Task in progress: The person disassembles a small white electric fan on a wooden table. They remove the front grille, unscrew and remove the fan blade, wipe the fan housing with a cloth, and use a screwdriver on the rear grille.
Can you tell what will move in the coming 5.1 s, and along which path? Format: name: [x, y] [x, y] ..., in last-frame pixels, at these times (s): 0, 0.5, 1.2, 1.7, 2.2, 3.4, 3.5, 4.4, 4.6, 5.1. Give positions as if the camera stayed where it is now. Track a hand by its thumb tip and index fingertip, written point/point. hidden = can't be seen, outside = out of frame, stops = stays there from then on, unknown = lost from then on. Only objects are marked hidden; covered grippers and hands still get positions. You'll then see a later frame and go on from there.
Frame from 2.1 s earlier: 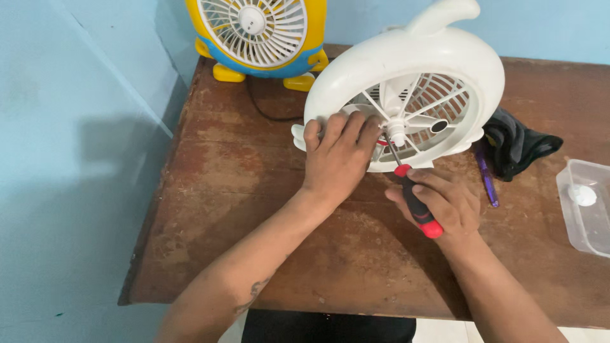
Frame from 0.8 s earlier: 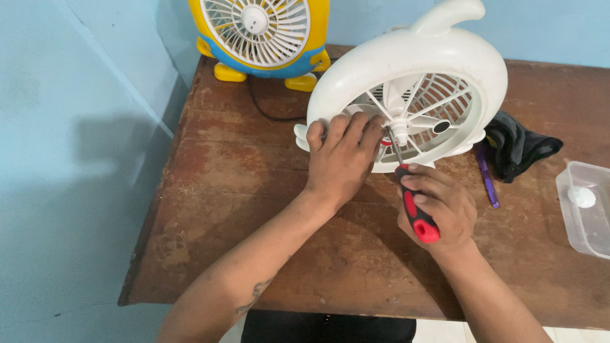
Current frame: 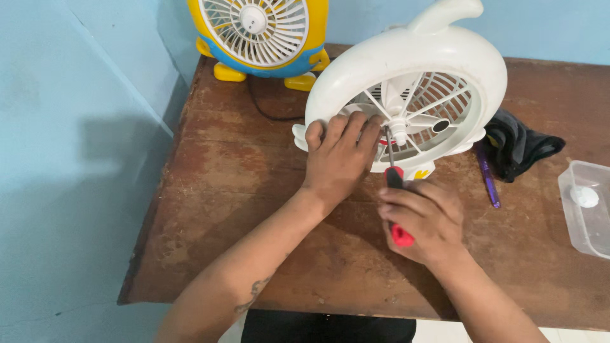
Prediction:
red and black screwdriver: [396, 192] [414, 193] [389, 196] [431, 191] [385, 195] [403, 182] [411, 189] [414, 202] [415, 199] [405, 196]
left hand: [372, 135]/[376, 117] [372, 141]/[377, 120] [372, 141]/[377, 120] [368, 139]/[377, 119] [373, 138]/[377, 118] [369, 141]/[374, 119] [363, 142]/[371, 117] [365, 149]/[376, 122] stops
right hand: [383, 202]/[389, 210] [391, 206]/[419, 197] [378, 234]/[374, 225] [423, 199]/[460, 196] [372, 234]/[363, 220] [396, 190]/[408, 170] [404, 200]/[408, 186] [420, 203]/[399, 198] [430, 202]/[401, 199] [401, 220]/[415, 182]

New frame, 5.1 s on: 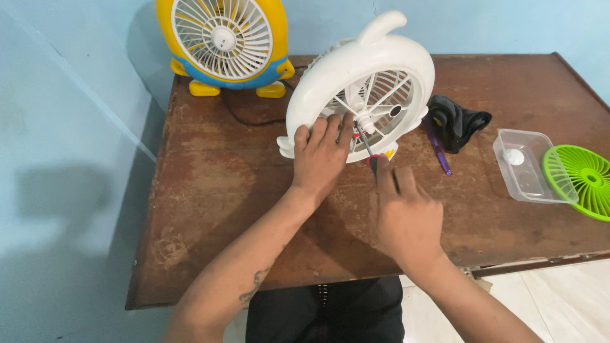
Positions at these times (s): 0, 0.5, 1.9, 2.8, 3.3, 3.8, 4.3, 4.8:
red and black screwdriver: [378, 172] [379, 184] [386, 166] [385, 170] [387, 163] [392, 165] [381, 165] [382, 165]
right hand: [378, 193]/[385, 159] [389, 171]/[367, 182] [379, 175]/[377, 153] [380, 171]/[381, 154] [380, 171]/[381, 153] [389, 154]/[397, 170] [371, 168]/[375, 150] [381, 181]/[376, 153]

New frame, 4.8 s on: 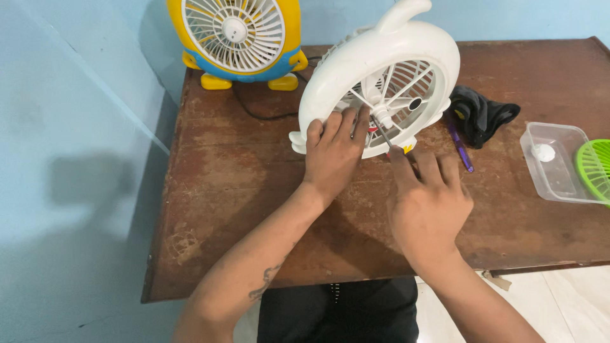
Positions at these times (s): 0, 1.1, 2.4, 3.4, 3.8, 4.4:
red and black screwdriver: [401, 163] [403, 168] [402, 171] [403, 178] [405, 177] [421, 163]
left hand: [350, 136]/[363, 108] [351, 135]/[363, 107] [355, 132]/[364, 109] [378, 131]/[356, 113] stops
right hand: [400, 181]/[395, 150] [400, 168]/[406, 154] [397, 170]/[401, 152] [409, 170]/[392, 166] [412, 168]/[395, 167] [410, 162]/[403, 153]

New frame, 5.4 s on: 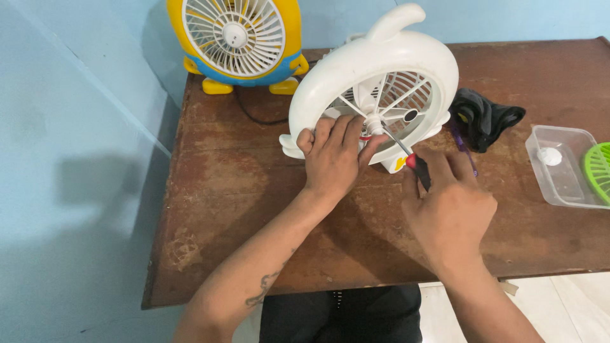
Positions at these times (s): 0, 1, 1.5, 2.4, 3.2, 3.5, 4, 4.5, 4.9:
red and black screwdriver: [420, 171] [423, 164] [407, 171] [413, 169] [413, 179] [393, 196] [376, 203] [381, 205] [381, 205]
left hand: [384, 137]/[359, 118] [383, 136]/[359, 118] [383, 135]/[359, 117] [383, 135]/[358, 116] [381, 134]/[357, 115] [369, 131]/[353, 111] [356, 137]/[361, 120] [356, 136]/[361, 127] [360, 140]/[364, 131]
right hand: [411, 168]/[421, 151] [428, 164]/[452, 156] [390, 196]/[417, 164] [415, 190]/[431, 168] [419, 192]/[428, 167] [391, 209]/[394, 188] [374, 210]/[385, 185] [406, 126]/[458, 87] [407, 130]/[460, 91]

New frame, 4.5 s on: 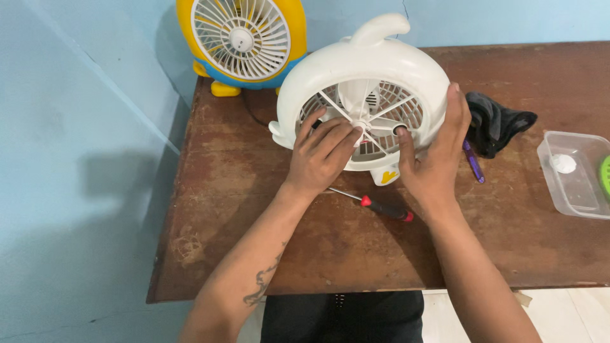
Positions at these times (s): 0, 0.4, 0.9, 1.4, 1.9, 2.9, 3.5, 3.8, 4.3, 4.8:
white duck-shaped electric fan: [362, 105] [365, 105] [365, 107] [367, 106] [367, 106] [372, 97] [355, 80] [334, 78] [328, 80] [367, 86]
small white plastic hub piece: [359, 131] [359, 131] [359, 131] [359, 131] [346, 136] [372, 139] [408, 133] [412, 145] [410, 160] [417, 162]
left hand: [354, 138]/[359, 129] [358, 142]/[362, 133] [357, 142]/[361, 132] [350, 142]/[342, 117] [354, 143]/[343, 120] [359, 139]/[348, 123] [355, 118]/[338, 101] [339, 113]/[320, 100] [333, 113]/[314, 101] [363, 125]/[351, 112]
right hand: [404, 129]/[455, 90] [406, 132]/[457, 94] [405, 130]/[457, 95] [360, 154]/[378, 136] [361, 143]/[357, 128] [378, 144]/[388, 130] [405, 135]/[412, 122] [409, 149]/[409, 133] [414, 161]/[397, 153] [424, 155]/[414, 149]

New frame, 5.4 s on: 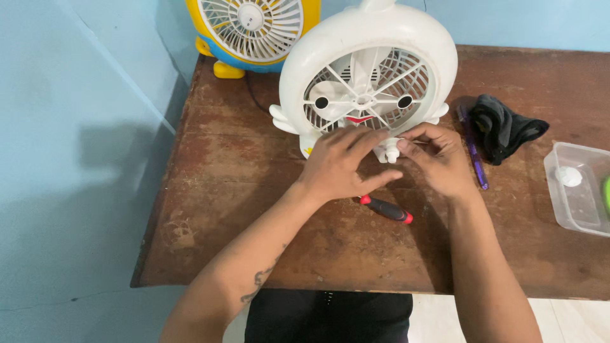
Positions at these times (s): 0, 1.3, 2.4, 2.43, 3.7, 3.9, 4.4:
red and black screwdriver: [376, 204] [376, 204] [376, 204] [376, 204] [376, 204] [376, 204] [402, 164]
small white plastic hub piece: [391, 150] [379, 131] [510, 163] [535, 166] [592, 201] stops
left hand: [394, 172]/[383, 135] [378, 140]/[377, 128] [495, 175]/[497, 168] [512, 179]/[514, 172] [401, 201]/[414, 186] [355, 201]/[365, 195] [343, 165]/[345, 140]
right hand: [401, 146]/[401, 140] [388, 143]/[389, 134] [523, 172]/[526, 161] [544, 177]/[548, 167] [529, 191]/[551, 179] [403, 225]/[410, 187] [410, 181]/[420, 162]

